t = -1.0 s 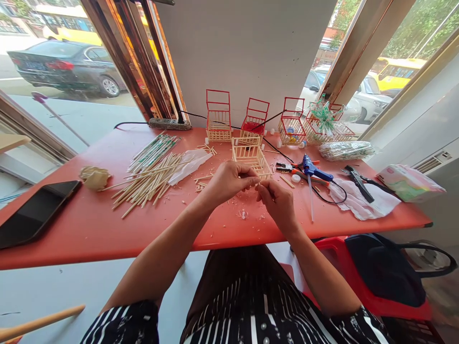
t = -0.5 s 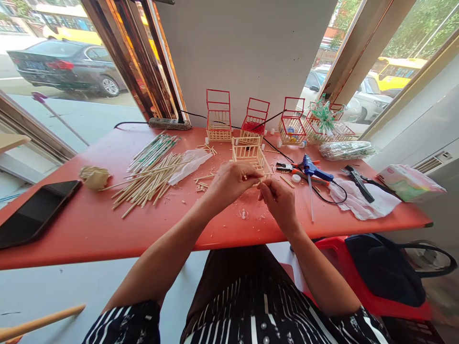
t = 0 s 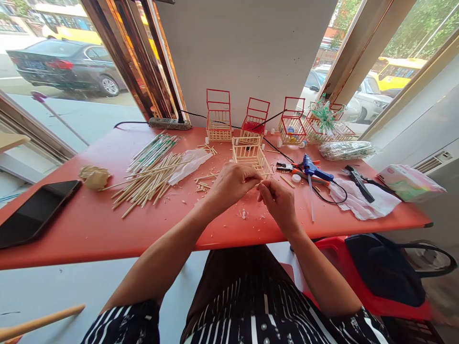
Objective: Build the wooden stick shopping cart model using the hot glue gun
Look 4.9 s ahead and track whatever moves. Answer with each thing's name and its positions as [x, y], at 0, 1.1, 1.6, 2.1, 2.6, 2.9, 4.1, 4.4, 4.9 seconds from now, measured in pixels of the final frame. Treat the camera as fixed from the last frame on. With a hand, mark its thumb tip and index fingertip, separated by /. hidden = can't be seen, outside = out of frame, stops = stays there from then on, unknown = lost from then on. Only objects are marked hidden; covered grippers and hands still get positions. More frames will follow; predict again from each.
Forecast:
thin wooden stick: [262, 180] [264, 166] [265, 167] stops
left hand: [258, 180]/[266, 185] [253, 167]/[247, 172] [251, 168]/[247, 173] [257, 169]/[247, 174] [261, 169]/[251, 175] [258, 169]/[251, 175] stops
right hand: [260, 185]/[260, 196] [282, 169]/[276, 178] [282, 165]/[277, 176] [282, 166]/[277, 180] [286, 165]/[280, 176] [285, 166]/[279, 178] [284, 168]/[277, 179] stops

